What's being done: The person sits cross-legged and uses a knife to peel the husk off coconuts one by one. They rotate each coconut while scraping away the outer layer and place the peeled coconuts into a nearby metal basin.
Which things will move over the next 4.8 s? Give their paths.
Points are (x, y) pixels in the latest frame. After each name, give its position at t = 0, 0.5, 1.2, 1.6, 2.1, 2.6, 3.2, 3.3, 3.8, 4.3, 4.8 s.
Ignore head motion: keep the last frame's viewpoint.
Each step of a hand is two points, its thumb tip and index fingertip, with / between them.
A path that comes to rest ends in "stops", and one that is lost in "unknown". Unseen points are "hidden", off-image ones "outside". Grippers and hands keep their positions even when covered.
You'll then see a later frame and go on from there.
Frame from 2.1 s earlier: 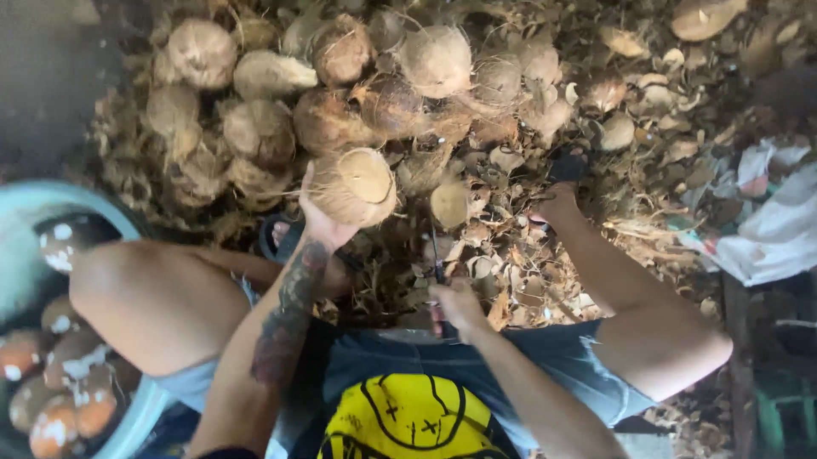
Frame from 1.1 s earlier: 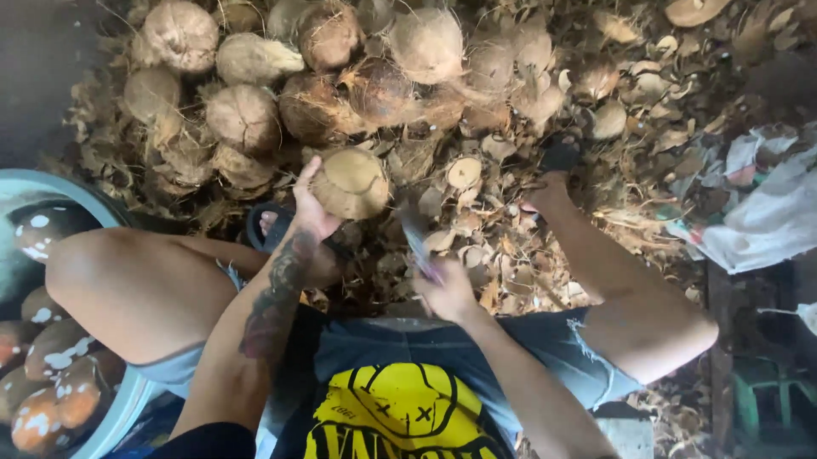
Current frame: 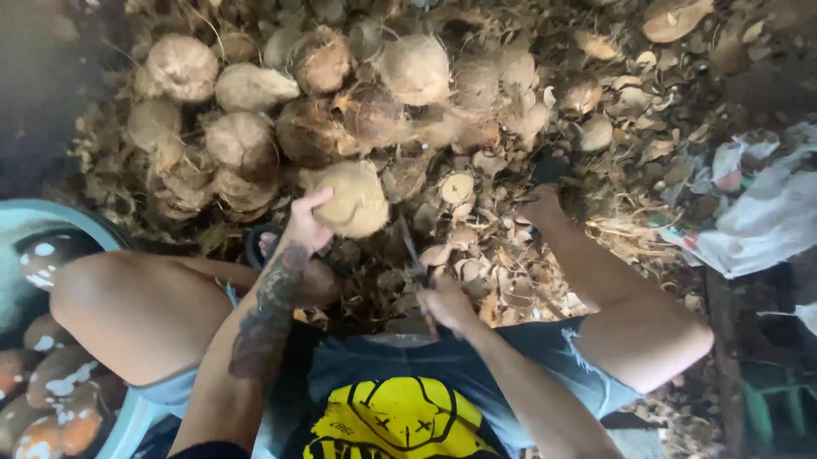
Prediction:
curved knife: (414, 255) (486, 338) (398, 244) (612, 301) (416, 259) (426, 219) (422, 223) (457, 239) (421, 230) (406, 244) (379, 261)
left hand: (330, 177)/(345, 171) (326, 180)/(353, 182) (309, 170)/(343, 172) (314, 176)/(334, 174) (338, 171)/(355, 167) (329, 171)/(352, 170) (295, 162)/(346, 153) (317, 170)/(353, 168) (324, 173)/(355, 170) (332, 177)/(357, 181) (349, 182)/(355, 173)
right hand: (419, 302)/(423, 309) (402, 258)/(407, 265) (410, 292)/(420, 296) (450, 284)/(447, 285) (406, 311)/(405, 314) (425, 281)/(423, 293) (428, 290)/(429, 299) (433, 284)/(430, 293) (426, 287)/(425, 302) (414, 305)/(420, 317) (377, 329)/(389, 344)

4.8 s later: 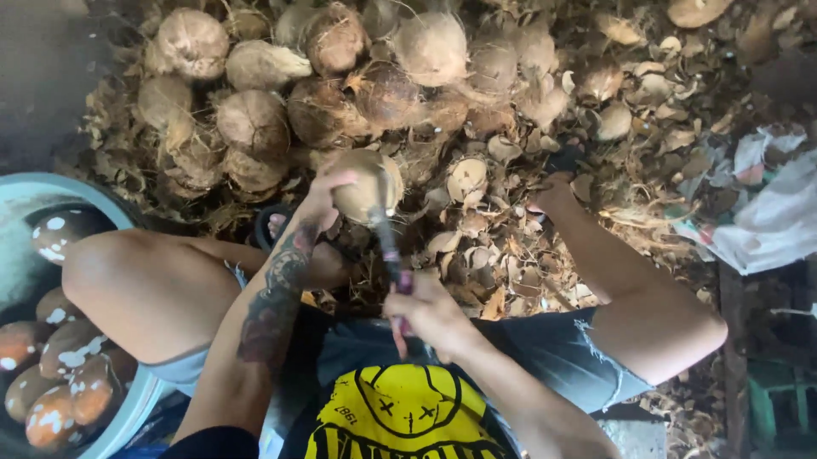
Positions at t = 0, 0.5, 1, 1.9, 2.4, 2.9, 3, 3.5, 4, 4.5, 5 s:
partly shelled coconut: (366, 186) (367, 203) (362, 198) (371, 207) (368, 198) (373, 198) (371, 191) (371, 202) (373, 208) (366, 196) (382, 205)
curved knife: (388, 242) (418, 242) (407, 237) (489, 234) (447, 215) (444, 253) (455, 221) (443, 243) (419, 241) (661, 387) (475, 207)
left hand: (357, 163)/(362, 156) (361, 167)/(369, 170) (349, 166)/(361, 170) (344, 164)/(373, 173) (332, 157)/(374, 160) (345, 162)/(371, 164) (339, 159)/(370, 160) (345, 166)/(374, 168) (358, 176)/(369, 177) (342, 171)/(363, 172) (370, 170)/(381, 179)
right hand: (384, 310)/(396, 325) (428, 290)/(432, 301) (426, 283)/(429, 289) (447, 282)/(443, 294) (442, 278)/(443, 294) (430, 286)/(430, 296) (442, 274)/(441, 284) (435, 288)/(437, 300) (425, 294)/(423, 304) (436, 305)/(433, 312) (443, 285)/(442, 293)

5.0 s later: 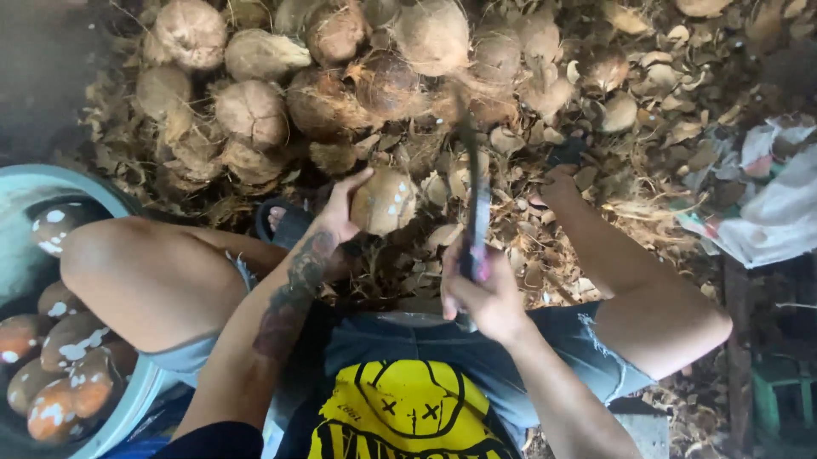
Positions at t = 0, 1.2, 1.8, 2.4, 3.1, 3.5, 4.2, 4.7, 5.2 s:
partly shelled coconut: (383, 201) (373, 182) (366, 196) (352, 180) (375, 191) (365, 198) (366, 179) (373, 181) (372, 185)
curved knife: (477, 204) (426, 226) (452, 300) (423, 230) (488, 213) (432, 238) (445, 232) (449, 271) (398, 251)
left hand: (371, 166)/(382, 175) (346, 147)/(372, 150) (348, 163)/(363, 170) (331, 145)/(348, 142) (353, 163)/(371, 168) (348, 168)/(371, 164) (337, 149)/(368, 158) (364, 153)/(364, 151) (375, 163)/(361, 155)
right hand: (444, 283)/(444, 291) (418, 302)/(421, 307) (426, 293)/(437, 300) (417, 305)/(420, 313) (445, 268)/(442, 268) (433, 285)/(432, 288) (429, 281)/(427, 279) (434, 281)/(430, 279) (414, 293)/(421, 276)

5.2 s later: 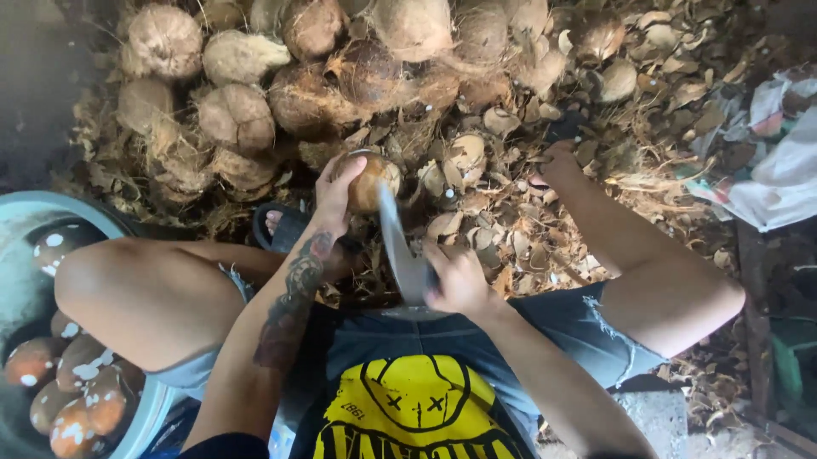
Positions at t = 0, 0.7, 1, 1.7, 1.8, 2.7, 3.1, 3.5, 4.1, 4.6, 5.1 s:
partly shelled coconut: (369, 182) (374, 184) (369, 183) (359, 177) (359, 178) (357, 192) (350, 181) (354, 180) (341, 177) (356, 178) (341, 175)
curved knife: (400, 249) (417, 210) (443, 222) (402, 245) (389, 207) (412, 226) (423, 222) (422, 226) (404, 224) (400, 251) (394, 218)
left hand: (370, 160)/(356, 152) (353, 164)/(361, 155) (326, 154)/(378, 145) (325, 160)/(348, 150) (325, 161)/(343, 153) (314, 167)/(369, 147) (323, 163)/(346, 150) (325, 160)/(342, 138) (303, 162)/(328, 141) (324, 159)/(348, 144) (305, 164)/(331, 148)
right hand: (419, 290)/(425, 272) (421, 267)/(425, 272) (430, 265)/(429, 269) (410, 275)/(415, 267) (405, 265)/(405, 247) (419, 290)/(424, 290) (425, 273)/(428, 280) (413, 272)/(414, 285) (412, 284)/(414, 284) (400, 276)/(402, 276) (410, 270)/(416, 282)

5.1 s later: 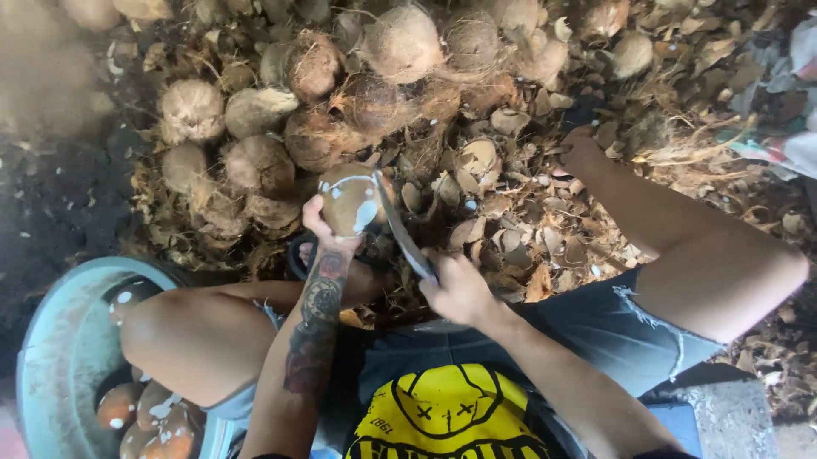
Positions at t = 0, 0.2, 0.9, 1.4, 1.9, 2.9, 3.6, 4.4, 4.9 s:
partly shelled coconut: (351, 199) (344, 198) (349, 190) (354, 186) (384, 212) (193, 167) (102, 302) (112, 310) (112, 310)
curved knife: (402, 232) (419, 236) (391, 227) (438, 223) (438, 206) (469, 235) stops
left hand: (316, 195)/(339, 175) (301, 195)/(333, 162) (317, 182)/(330, 173) (310, 170)/(325, 162) (365, 190)/(380, 190) (163, 149)/(179, 103) (76, 306)/(90, 308) outside (261, 143)/(283, 135)
right hand: (425, 280)/(432, 291) (431, 284)/(438, 286) (418, 267)/(420, 264) (429, 259)/(427, 262) (441, 249)/(446, 241) (229, 199)/(215, 140) (130, 281)/(109, 257) (130, 128)/(102, 125) (438, 141)/(432, 146)

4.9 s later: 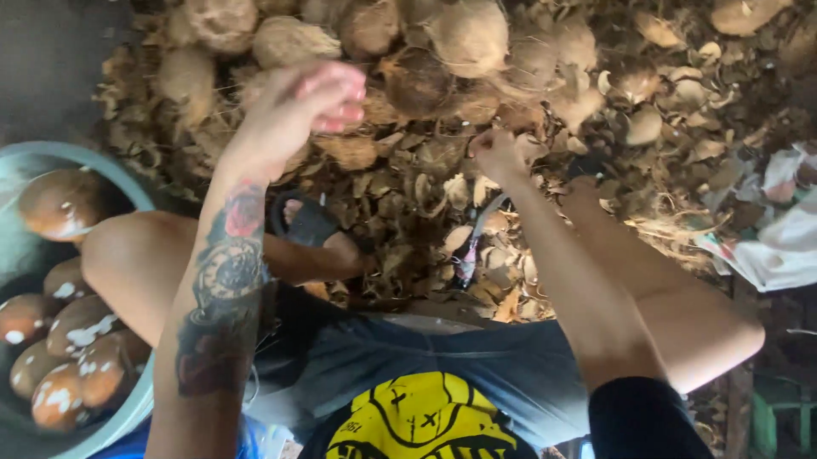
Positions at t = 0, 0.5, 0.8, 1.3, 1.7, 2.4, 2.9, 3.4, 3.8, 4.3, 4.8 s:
curved knife: (476, 240) (476, 240) (476, 240) (476, 240) (476, 240) (476, 229) (512, 217) (434, 238) (577, 193) (535, 180) (555, 176)
hairy coconut with pointed tuft: (440, 153) (440, 153) (440, 153) (434, 169) (457, 162) (411, 140) (384, 175) (392, 175) (387, 172) (413, 182) (421, 209)
left hand: (347, 85)/(364, 84) (338, 109)/(338, 95) (337, 106)/(338, 90) (364, 151)/(362, 131) (406, 153)/(406, 125) (328, 107)/(377, 124) (345, 144)/(366, 145) (349, 144)/(369, 140) (344, 150)/(367, 145) (373, 150)/(405, 147) (410, 165)/(426, 180)
right hand: (476, 145)/(467, 147) (463, 143)/(474, 145) (457, 156)/(467, 154) (445, 179)/(456, 170) (500, 135)/(500, 146) (449, 264)/(459, 261) (496, 221)/(505, 217) (431, 270)/(431, 271) (479, 208)/(490, 181) (457, 203)/(472, 178) (474, 216)/(480, 189)

